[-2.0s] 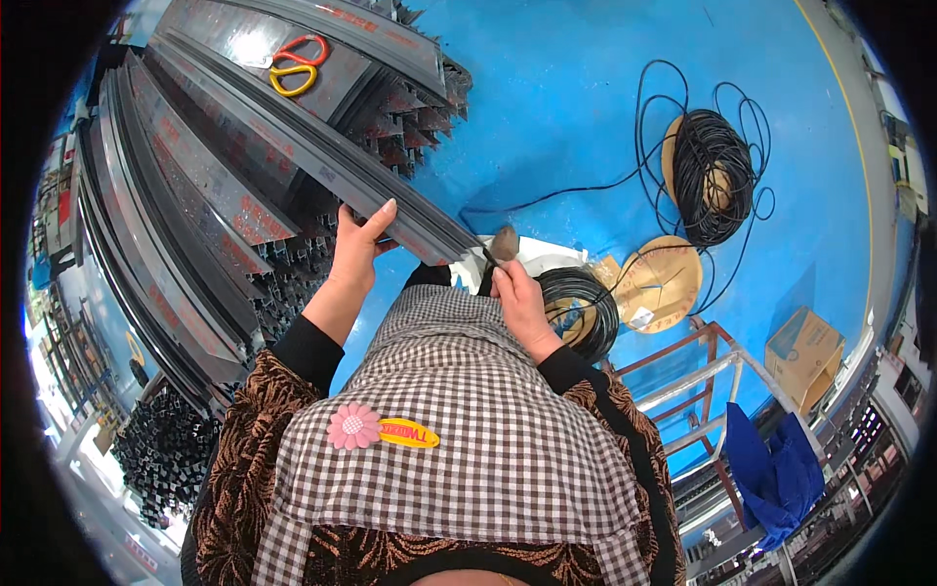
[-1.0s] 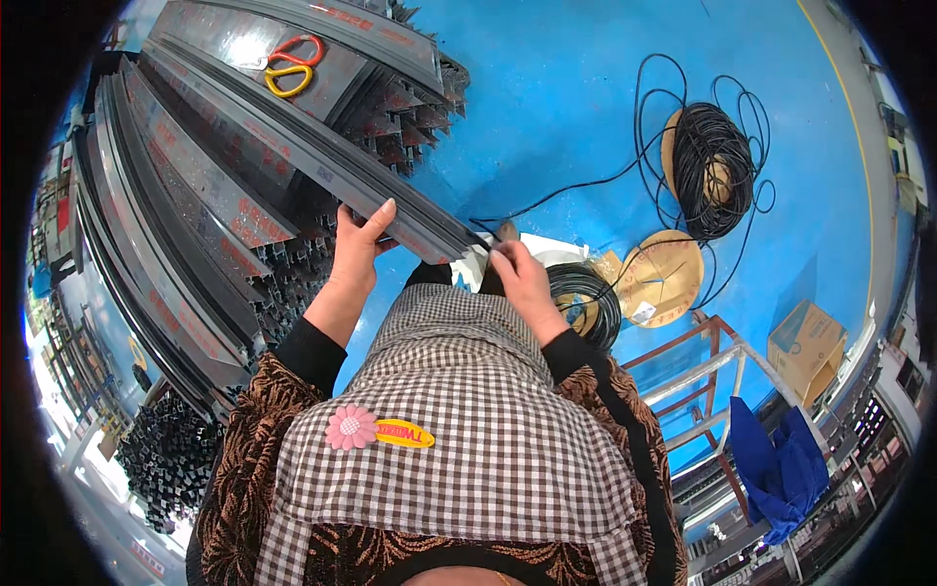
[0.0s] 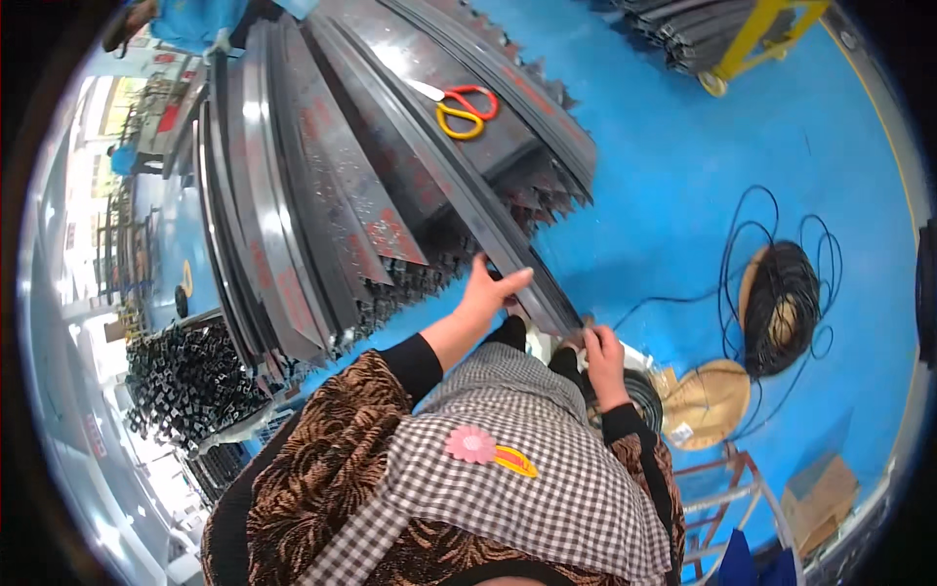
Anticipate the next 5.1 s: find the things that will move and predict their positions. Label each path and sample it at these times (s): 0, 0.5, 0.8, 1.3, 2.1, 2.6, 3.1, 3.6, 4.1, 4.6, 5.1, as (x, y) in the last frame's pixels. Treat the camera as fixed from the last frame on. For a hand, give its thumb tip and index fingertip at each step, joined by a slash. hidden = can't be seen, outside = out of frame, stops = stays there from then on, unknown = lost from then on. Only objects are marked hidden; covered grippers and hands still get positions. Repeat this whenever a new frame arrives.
long dark grey metal profile: (447, 173) (444, 176) (450, 182) (448, 191) (445, 191) (442, 181) (442, 184) (448, 193) (446, 191) (448, 196) (438, 174)
black rubber sealing strip: (586, 331) (593, 350) (592, 349) (567, 343) (570, 343) (570, 336) (582, 358) (574, 346) (565, 332) (573, 344) (587, 358)
left hand: (526, 273)/(499, 258) (520, 271)/(496, 255) (520, 270)/(499, 255) (500, 275)/(486, 262) (503, 275)/(486, 261) (508, 276)/(487, 261) (508, 277)/(487, 262) (504, 275)/(486, 261) (501, 272)/(486, 260) (505, 276)/(487, 262) (511, 278)/(491, 262)
right hand: (586, 336)/(587, 339) (592, 352)/(593, 356) (588, 356)/(592, 359) (572, 353)/(575, 358) (571, 352)/(575, 359) (577, 346)/(572, 345) (589, 369)/(585, 369) (581, 356)/(579, 354) (568, 340)/(566, 338) (579, 356)/(579, 356) (593, 369)/(590, 369)

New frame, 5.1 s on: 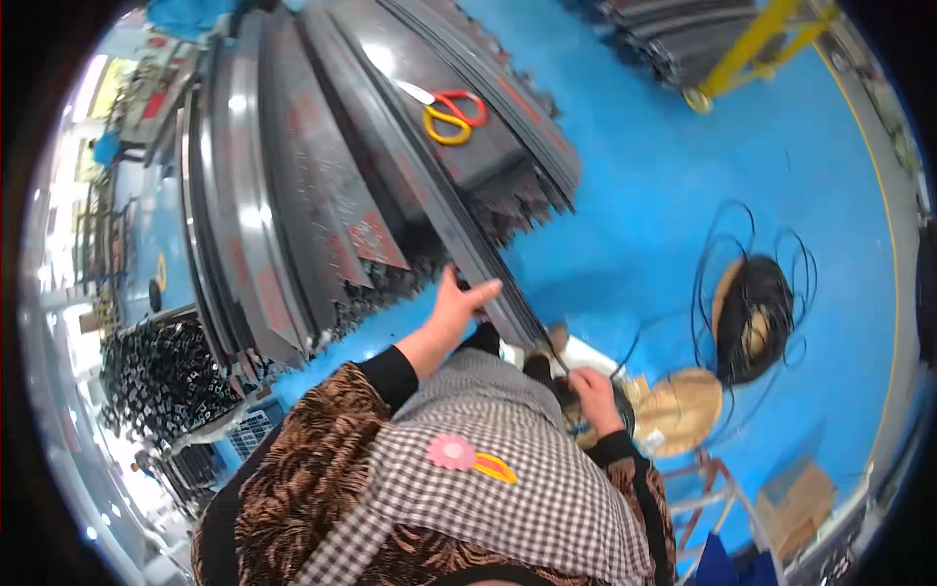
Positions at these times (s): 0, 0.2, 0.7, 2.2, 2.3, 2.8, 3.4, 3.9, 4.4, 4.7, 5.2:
long dark grey metal profile: (427, 179) (432, 185) (434, 188) (433, 195) (428, 195) (426, 182) (423, 175) (423, 171) (409, 172) (403, 169) (410, 150)
black rubber sealing strip: (564, 368) (556, 350) (561, 365) (548, 344) (553, 353) (561, 357) (562, 355) (551, 343) (541, 345) (542, 356) (623, 303)
left hand: (494, 286)/(474, 270) (497, 286)/(474, 269) (494, 285)/(471, 270) (491, 281)/(471, 267) (489, 281)/(469, 267) (500, 286)/(473, 269) (499, 286)/(475, 269) (495, 284)/(474, 268) (473, 295)/(464, 271) (462, 310)/(468, 283) (476, 271)/(460, 255)
right hand: (569, 378)/(566, 378) (558, 356)/(556, 353) (565, 376)/(564, 373) (552, 352)/(554, 348) (560, 364)/(559, 362) (558, 361)/(559, 355) (557, 357)/(559, 353) (549, 351)/(552, 348) (538, 352)/(540, 342) (537, 364)/(540, 351) (534, 334)/(537, 328)

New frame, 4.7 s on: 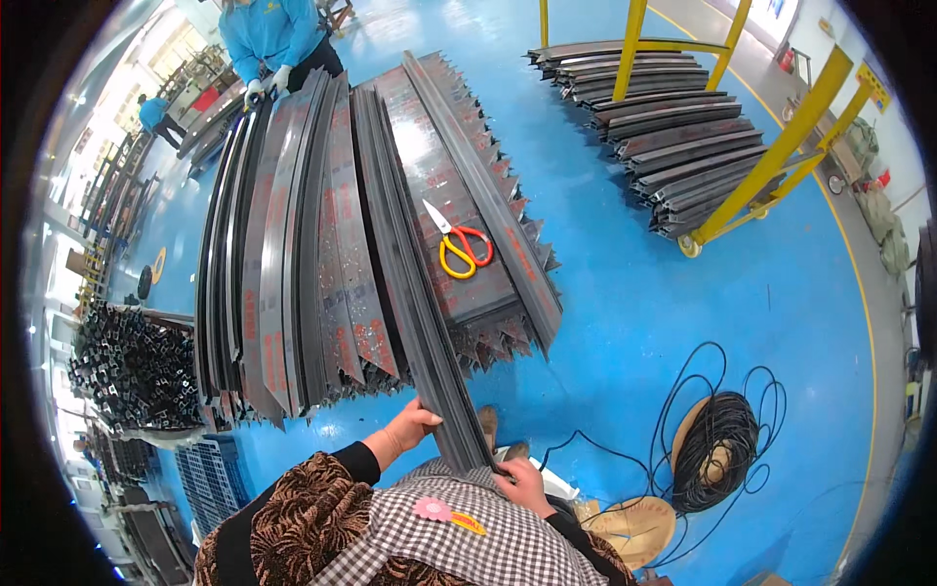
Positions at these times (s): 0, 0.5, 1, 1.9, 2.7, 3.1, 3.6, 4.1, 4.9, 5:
red and yellow handled scissors: (457, 242) (457, 242) (451, 236) (567, 474) (557, 469) (586, 467) (444, 282) (340, 293) stops
long dark grey metal profile: (411, 286) (421, 270) (420, 277) (433, 320) (433, 320) (433, 320) (433, 320) (433, 320) (416, 262) (422, 255)
black rubber sealing strip: (498, 469) (578, 435) (565, 436) (510, 448) (506, 449) (516, 469) (465, 460) (442, 443) (519, 271) (481, 267)
left hand: (436, 418)/(444, 396) (454, 388)/(443, 370) (489, 461)/(484, 442) (509, 455)/(513, 453) (502, 455)/(508, 449) (509, 475)/(517, 472) (465, 462)/(473, 456) (438, 450)/(445, 447) (456, 334)/(434, 321) (461, 330)/(442, 318)
right hand: (492, 475)/(497, 465) (494, 450)/(498, 445) (457, 260)/(458, 255) (574, 482)/(558, 455) (565, 480)/(550, 460) (584, 478)/(573, 460) (444, 297)/(448, 283) (355, 322)/(359, 311) (540, 296)/(566, 282) (520, 277)/(545, 263)

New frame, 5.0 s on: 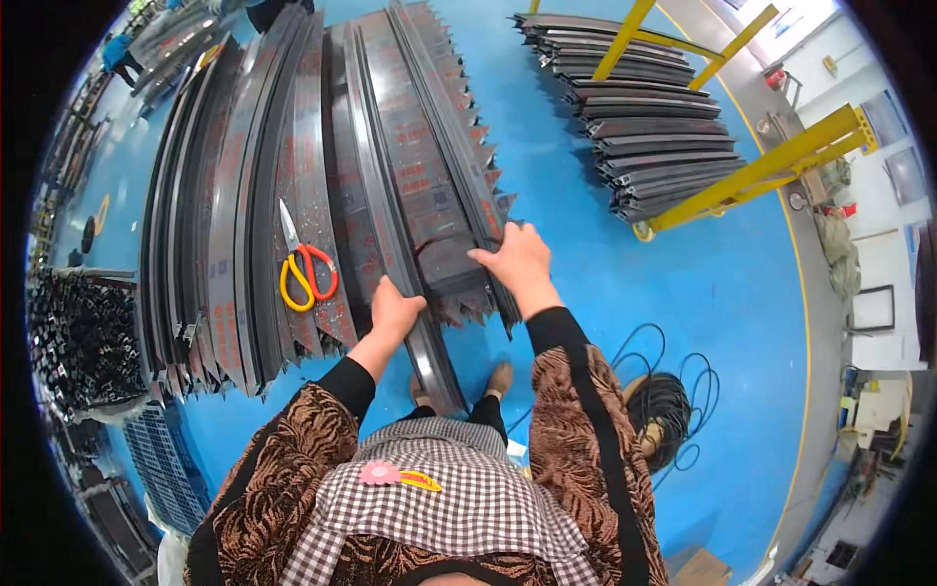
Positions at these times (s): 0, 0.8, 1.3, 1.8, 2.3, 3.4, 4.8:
long dark grey metal profile: (384, 220) (447, 187) (426, 180) (475, 189) (605, 233) (683, 127) hidden
long dark grey metal profile: (457, 154) (466, 173) (456, 170) (504, 179) (628, 226) (693, 138) hidden
black rubber sealing strip: (447, 239) (568, 288) hidden hidden hidden hidden (669, 127)
left hand: (419, 301)/(399, 287) (489, 271)/(481, 270) (434, 212)/(447, 222) (448, 176)/(484, 173) (613, 259)/(631, 258) (679, 118)/(678, 134) (689, 138)/(691, 137)
right hand: (486, 253)/(513, 241) (509, 311)/(529, 285) (517, 312)/(538, 290) (597, 352)/(617, 316) (689, 424)/(705, 399) (665, 170)/(674, 182) (672, 154)/(668, 154)

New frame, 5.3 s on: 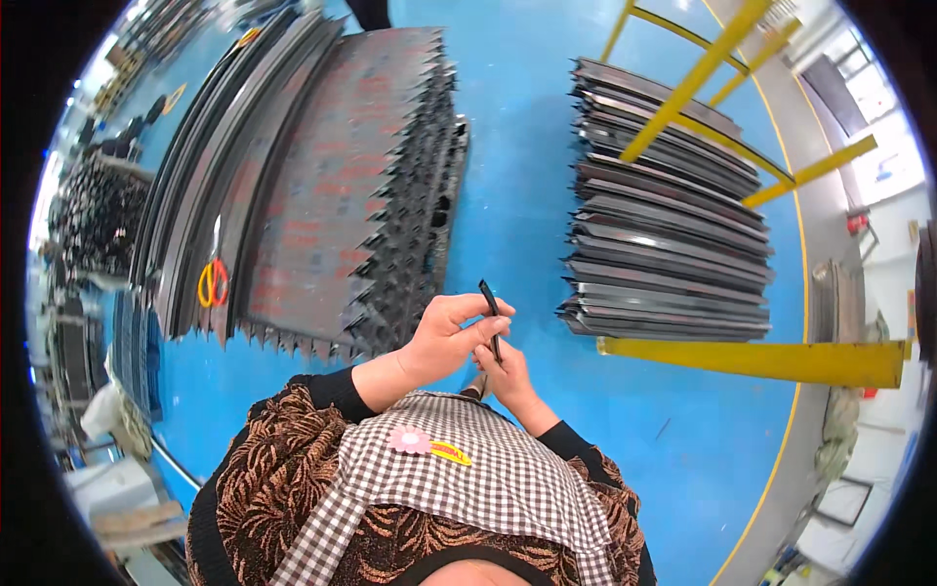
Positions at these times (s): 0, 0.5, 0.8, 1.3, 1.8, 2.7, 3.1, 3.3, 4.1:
long dark grey metal profile: (252, 176) (252, 176) (252, 176) (252, 176) (252, 176) (292, 199) (290, 197) (281, 199) (279, 222)
black rubber sealing strip: (492, 315) (332, 336) (201, 357) (271, 378) (277, 316) (304, 365) (308, 366) (302, 371) (358, 346)
left hand: (494, 327)/(504, 319) (247, 312)/(251, 315) (92, 264)/(97, 259) (272, 380)/(275, 385) (234, 293)/(228, 281) (230, 285)/(226, 273) (230, 283)/(228, 269) (228, 284)/(224, 271) (279, 340)/(280, 323)
right hand: (478, 351)/(475, 352) (455, 426)/(459, 422) (581, 495)/(585, 493) (483, 468)/(479, 450) (267, 341)/(272, 345) (315, 345)/(327, 353) (315, 347)/(327, 349) (306, 338)/(315, 341) (351, 361)/(360, 366)

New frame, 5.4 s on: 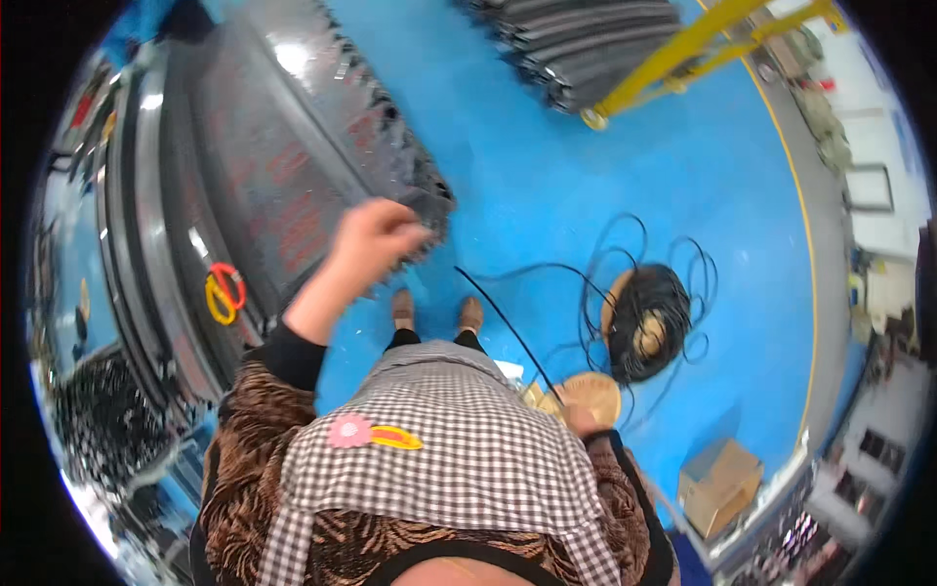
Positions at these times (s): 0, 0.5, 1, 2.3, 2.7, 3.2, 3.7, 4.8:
long dark grey metal profile: (300, 117) (307, 136) (296, 127) (298, 139) (300, 140) (303, 141) (300, 140) (296, 134)
black rubber sealing strip: (512, 330) (495, 340) (418, 283) (415, 271) (414, 270) (410, 269) (417, 260) (409, 265)
left hand: (418, 237)/(409, 228) (350, 209)/(366, 179) (357, 204)/(367, 179) stops
right hand: (548, 373)/(547, 368) (498, 359)/(501, 359) (421, 299)/(424, 297) (424, 283)/(424, 273) (423, 282)/(423, 273) (413, 281)/(417, 272) (404, 268)/(418, 252) (412, 283)/(417, 286)

